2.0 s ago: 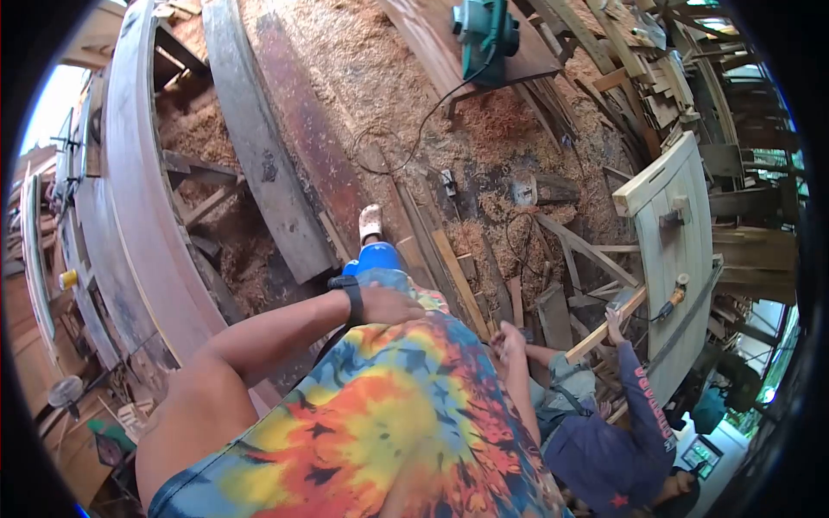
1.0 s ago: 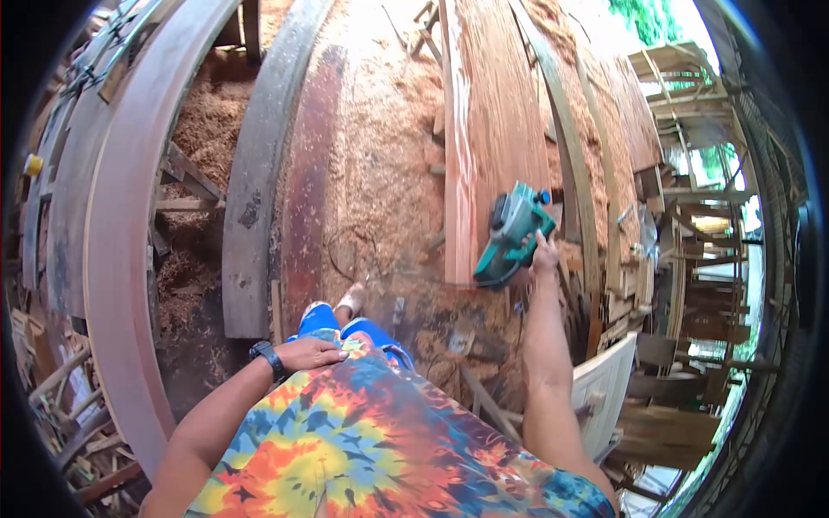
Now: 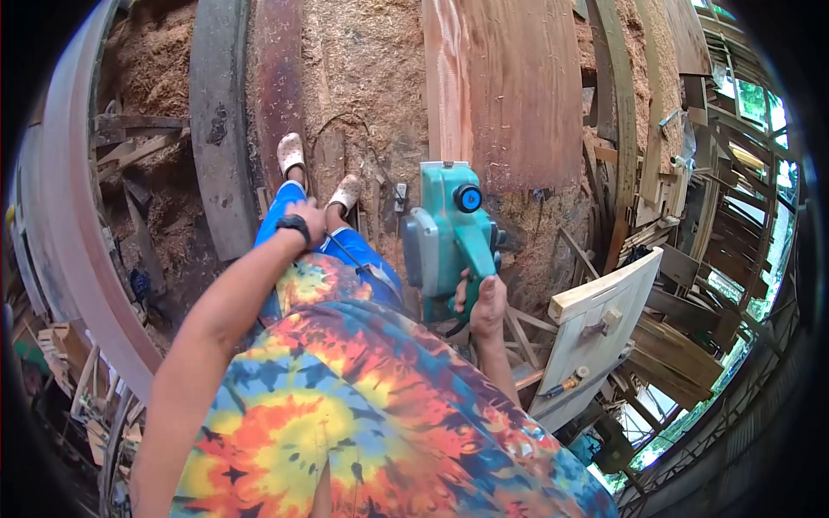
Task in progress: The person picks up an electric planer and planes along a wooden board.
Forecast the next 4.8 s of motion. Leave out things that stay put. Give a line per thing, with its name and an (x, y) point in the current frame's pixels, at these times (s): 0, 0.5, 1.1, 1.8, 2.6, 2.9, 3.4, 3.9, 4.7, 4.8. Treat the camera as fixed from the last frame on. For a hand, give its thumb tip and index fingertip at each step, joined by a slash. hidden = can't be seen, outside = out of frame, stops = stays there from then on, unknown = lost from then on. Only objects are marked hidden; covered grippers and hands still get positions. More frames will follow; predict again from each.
teal electric planer: (449, 238) (446, 202) outside (438, 68) (446, 126) (439, 25) outside (447, 137) outside outside
black power cord: (350, 256) (354, 231) (382, 159) (333, 109) (369, 197) (409, 192) (389, 102) (366, 202) (405, 41) (403, 29)
left hand: (319, 230)/(319, 218) (312, 192)/(309, 184) (300, 131)/(301, 129) (302, 161)/(297, 162) (331, 172)/(322, 166) (329, 164)/(321, 162) (327, 152)/(317, 156) (322, 167)/(315, 165) (328, 72)/(321, 76) (333, 68)/(325, 72)
right hand: (496, 275)/(465, 271) (493, 237)/(459, 236) outside (509, 46)/(471, 70) (506, 139)/(466, 158) (502, 3)/(468, 34) outside (447, 173)/(460, 175) outside outside

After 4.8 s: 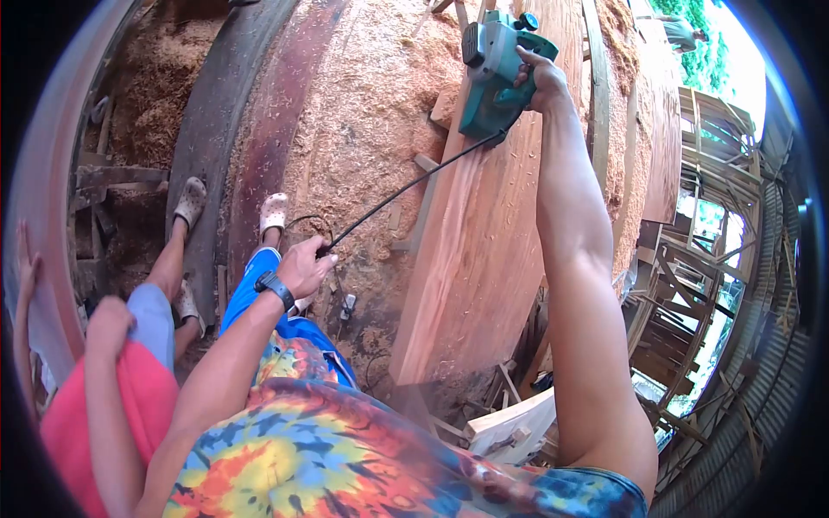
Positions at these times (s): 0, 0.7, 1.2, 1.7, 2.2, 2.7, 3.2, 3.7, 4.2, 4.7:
teal electric planer: (500, 71) (429, 338) (458, 252) (505, 54) (494, 135) (433, 357) (479, 182) (503, 79) (424, 322) (456, 214)
black power cord: (402, 189) (314, 328) (330, 304) (388, 153) (363, 228) (317, 319) (374, 279) (376, 166) (307, 306) (358, 286)
left hand: (332, 258)/(322, 251) (291, 306)/(288, 294) (299, 283)/(298, 276) (316, 194)/(309, 192) (274, 230)/(265, 229) (293, 299)/(291, 290) (296, 255)/(288, 253) (281, 212)/(273, 210) (281, 287)/(275, 285) (285, 264)/(279, 265)
right hand: (514, 49)/(522, 62) (417, 375)/(425, 378) (452, 276)/(457, 285) (531, 21)/(533, 36) (518, 131)/(517, 144) (429, 395)/(435, 397) (492, 192)/(499, 201) (532, 53)/(529, 68) (419, 361)/(428, 358) (464, 237)/(471, 239)

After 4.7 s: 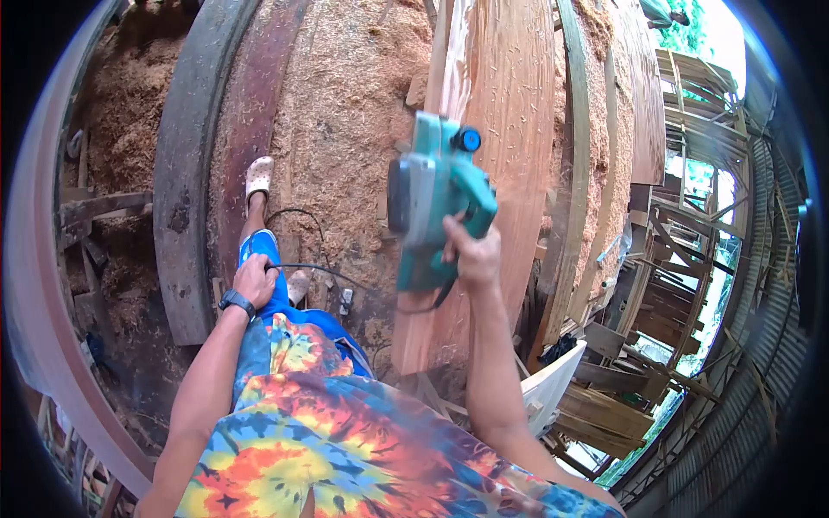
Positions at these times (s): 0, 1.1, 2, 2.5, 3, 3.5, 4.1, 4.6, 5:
teal electric planer: (437, 197) (435, 221) (464, 19) (484, 8) (431, 228) (431, 198) (454, 130) (410, 349) (409, 360)
black power cord: (350, 281) (316, 287) (375, 138) (366, 90) (303, 269) (344, 282) (328, 171) (326, 349) (328, 351)
left hand: (274, 269)/(268, 271) (258, 266)/(252, 266) (287, 172)/(278, 174) (279, 149)/(272, 152) (266, 254)/(262, 252) (280, 256)/(276, 256) (262, 216)/(252, 218) (289, 318)/(285, 312) (295, 324)/(293, 320)
right hand: (448, 220)/(456, 221) (440, 254)/(448, 254) outside/(487, 8) outside (442, 268)/(452, 264) (451, 228)/(456, 228) (481, 27)/(482, 48) (413, 390)/(418, 390) (408, 400)/(415, 397)

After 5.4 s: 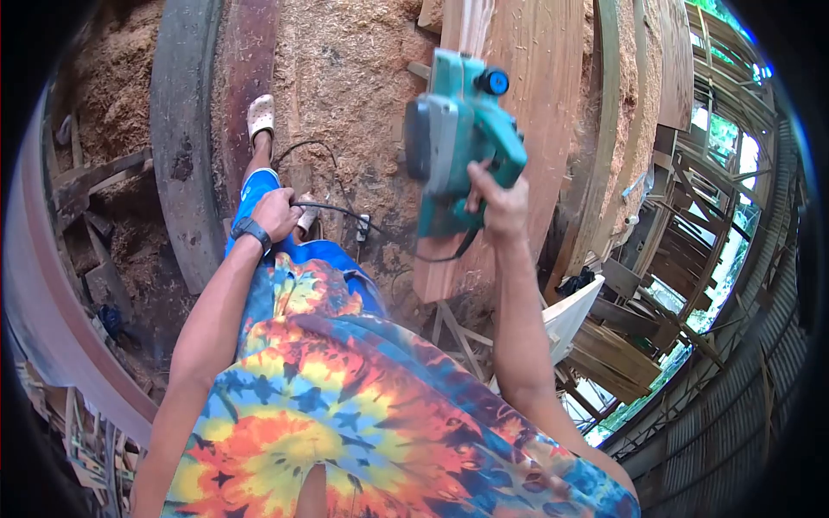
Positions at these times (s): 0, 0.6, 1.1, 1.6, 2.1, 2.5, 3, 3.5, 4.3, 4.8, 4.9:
teal electric planer: (460, 140) outside (448, 208) (461, 124) outside outside (476, 3) outside hidden hidden hidden
black power cord: (369, 224) (357, 70) (327, 213) (370, 199) (413, 52) outside (339, 49) (376, 1) outside outside outside
left hand: (299, 207)/(291, 206) (272, 144)/(264, 142) (290, 199)/(284, 196) (310, 177)/(301, 174) (304, 80)/(295, 85) (313, 26)/(302, 33) (290, 39)/(285, 42) outside outside outside outside
right hand: (472, 168)/(478, 171) outside (452, 256)/(458, 255) (476, 158)/(480, 160) outside unknown

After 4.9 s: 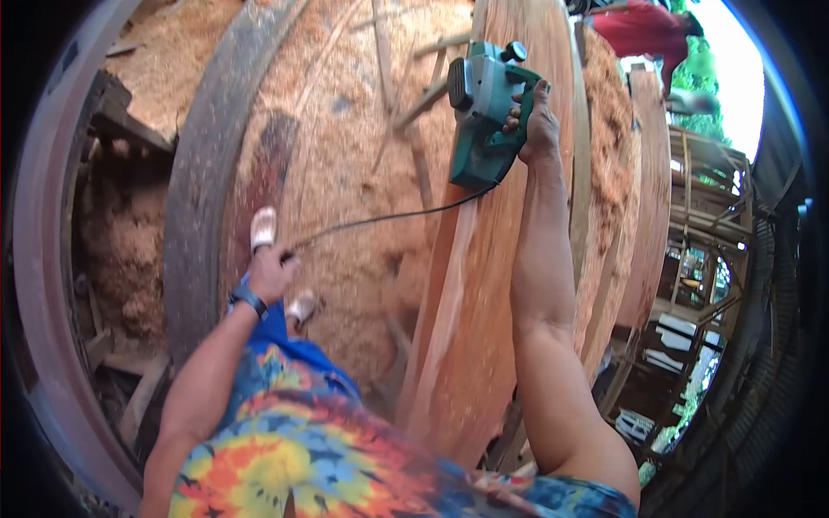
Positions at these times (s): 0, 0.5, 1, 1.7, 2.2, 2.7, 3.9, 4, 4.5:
teal electric planer: (490, 111) (438, 368) (461, 280) (502, 118) (476, 207) (427, 327) (488, 148) (480, 174) (427, 414)
black power cord: (382, 218) (341, 361) (375, 369) (394, 206) (388, 309) (354, 369) (397, 232) (390, 253) (337, 377)
left hand: (296, 261)/(288, 257) (320, 312)/(311, 310) (314, 294)/(308, 292) (321, 266)/(321, 262) (301, 311)/(297, 311) (301, 317)/(300, 314) (315, 287)/(311, 284) (301, 292)/(298, 290) (320, 351)/(318, 343)
right hand: (547, 86)/(519, 101) (473, 419)/(446, 402) (512, 307)/(476, 305) (542, 45)/(518, 60) (544, 182)/(501, 198) (484, 371)/(447, 358) (550, 84)/(513, 99) (544, 118)/(508, 134) (449, 460)/(432, 449)

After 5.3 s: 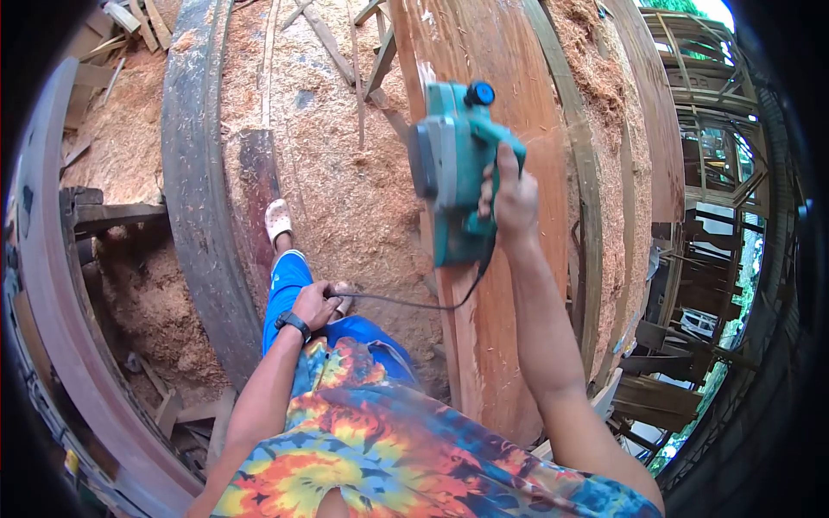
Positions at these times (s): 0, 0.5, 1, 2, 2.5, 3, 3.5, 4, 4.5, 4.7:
teal electric planer: (460, 168) (445, 88) (485, 369) (472, 138) (488, 209) (482, 414) (494, 333) (474, 161) (469, 193) (500, 318)
black power cord: (402, 302) (363, 212) (385, 376) (429, 284) (361, 297) (417, 408) (414, 389) (431, 334) (376, 287) (360, 351)
left hand: (339, 299)/(330, 295) (303, 297)/(298, 297) (348, 352)/(346, 347) (336, 323)/(328, 320) (319, 330)/(311, 331) (385, 392)/(383, 381) (373, 364)/(364, 352) (372, 336)/(362, 331) (325, 329)/(317, 333) (346, 350)/(338, 346)
right hand: (503, 146)/(490, 177) (481, 33)/(469, 58) (503, 414)/(492, 401) (491, 95)/(492, 126) (502, 179)/(491, 193) (484, 453)/(489, 444) (495, 374)/(498, 359) (474, 158)/(475, 143) (475, 145)/(473, 151) (500, 342)/(498, 318)

